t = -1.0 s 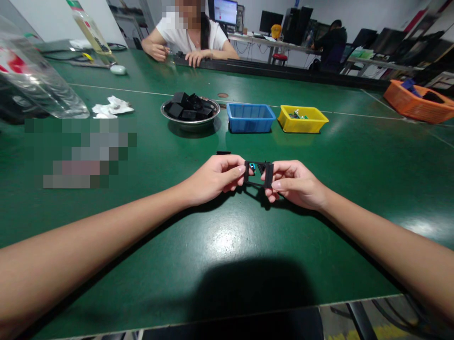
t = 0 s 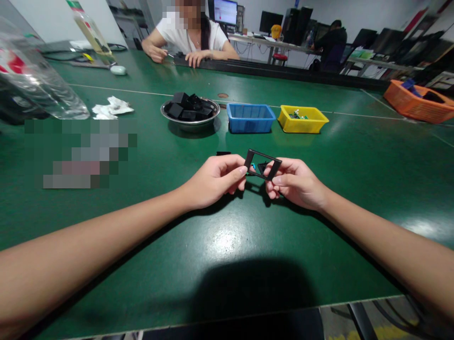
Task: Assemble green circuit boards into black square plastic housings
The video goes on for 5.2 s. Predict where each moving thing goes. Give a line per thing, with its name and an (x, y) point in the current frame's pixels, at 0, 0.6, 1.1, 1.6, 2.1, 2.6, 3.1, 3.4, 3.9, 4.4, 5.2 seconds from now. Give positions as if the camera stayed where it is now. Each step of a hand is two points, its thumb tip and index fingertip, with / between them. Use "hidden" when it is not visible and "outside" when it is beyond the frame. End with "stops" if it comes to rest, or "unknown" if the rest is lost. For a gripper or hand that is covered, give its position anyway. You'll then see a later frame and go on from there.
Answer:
black square plastic frame: (262, 165) (260, 167) (259, 168) (259, 169) (258, 169) (258, 175) (259, 177) (257, 171) stops
left hand: (256, 172)/(248, 181) (250, 177)/(240, 185) (249, 178)/(239, 186) (250, 177)/(240, 187) (249, 179)/(241, 189) (243, 178)/(249, 173) (247, 193)/(253, 170) (251, 186)/(251, 166) stops
right hand: (270, 185)/(268, 177) (273, 184)/(266, 175) (271, 180)/(266, 174) (272, 180)/(266, 173) (273, 180)/(267, 173) (268, 174)/(265, 174) (266, 176)/(266, 167) (268, 174)/(267, 160) (261, 186)/(263, 160) stops

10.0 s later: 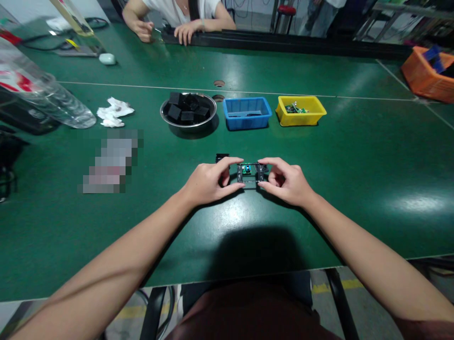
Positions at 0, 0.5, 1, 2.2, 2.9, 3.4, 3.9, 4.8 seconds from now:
left hand: (242, 184)/(242, 164) (237, 177)/(240, 168) (237, 177)/(240, 171) (247, 188)/(249, 168) (249, 188)/(245, 159) (248, 190)/(244, 162) (246, 192)/(245, 164) (246, 193)/(244, 167)
right hand: (259, 184)/(257, 165) (260, 183)/(258, 164) (258, 185)/(257, 166) (260, 175)/(259, 172) (258, 177)/(264, 181) (256, 181)/(259, 183) (256, 194)/(254, 163) (257, 194)/(255, 166)

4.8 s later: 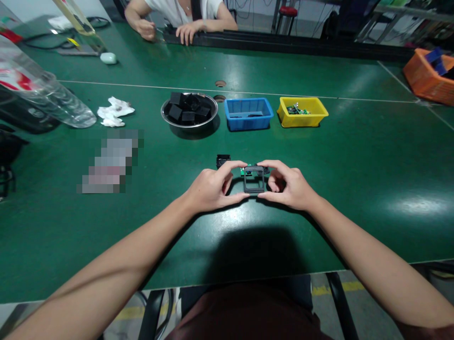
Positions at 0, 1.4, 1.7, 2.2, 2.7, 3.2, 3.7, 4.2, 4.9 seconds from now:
right hand: (258, 196)/(256, 167) (254, 203)/(251, 173) (255, 203)/(251, 174) (255, 204)/(251, 174) (254, 205)/(251, 175) (255, 202)/(252, 173) (255, 201)/(252, 173) (256, 201)/(253, 172) (259, 198)/(257, 170)

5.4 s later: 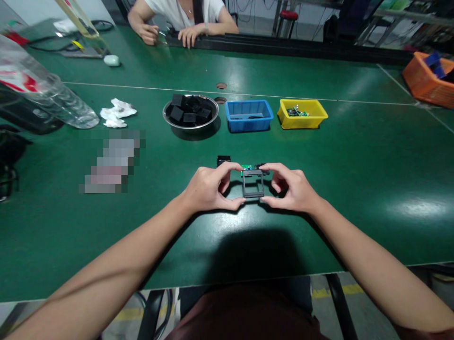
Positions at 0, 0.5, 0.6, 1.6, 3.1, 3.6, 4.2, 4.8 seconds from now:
left hand: (242, 198)/(242, 173) (242, 198)/(241, 174) (241, 199)/(242, 174) (247, 202)/(247, 174) (247, 200)/(246, 171) (246, 201)/(247, 174) (247, 209)/(250, 180) (248, 208)/(251, 178)
right hand: (262, 198)/(258, 171) (262, 199)/(258, 172) (262, 199)/(258, 172) (259, 201)/(255, 173) (255, 200)/(251, 172) (256, 201)/(251, 173) (257, 209)/(248, 181) (256, 208)/(247, 179)

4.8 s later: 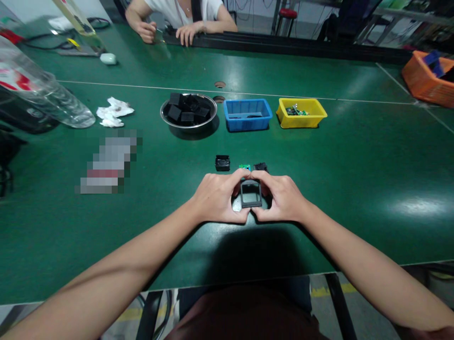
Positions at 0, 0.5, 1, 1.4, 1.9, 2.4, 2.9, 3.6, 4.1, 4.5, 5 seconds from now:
black square plastic frame: (251, 193) (258, 188) (279, 166) (278, 166) (279, 165) (261, 177) (258, 166) (271, 168) (259, 168) (255, 172) (253, 171)
small black plastic housing: (223, 162) (223, 162) (223, 162) (223, 162) (221, 159) stops
left hand: (247, 208)/(250, 178) (237, 201)/(242, 174) (218, 168)/(215, 147) (223, 171)/(222, 159) (222, 167)/(219, 144) (249, 183)/(246, 179) (243, 175)/(245, 166) (248, 188)/(240, 196) (241, 180)/(229, 188) (240, 177)/(227, 184) (239, 176)/(226, 182)
right hand: (255, 208)/(245, 179) (261, 201)/(255, 173) (281, 177)/(279, 159) (281, 177)/(277, 159) (279, 177)/(278, 158) (261, 190)/(259, 168) (256, 178)/(256, 156) (266, 177)/(269, 156) (255, 179)/(257, 156) (254, 183)/(252, 157) (254, 183)/(251, 159)

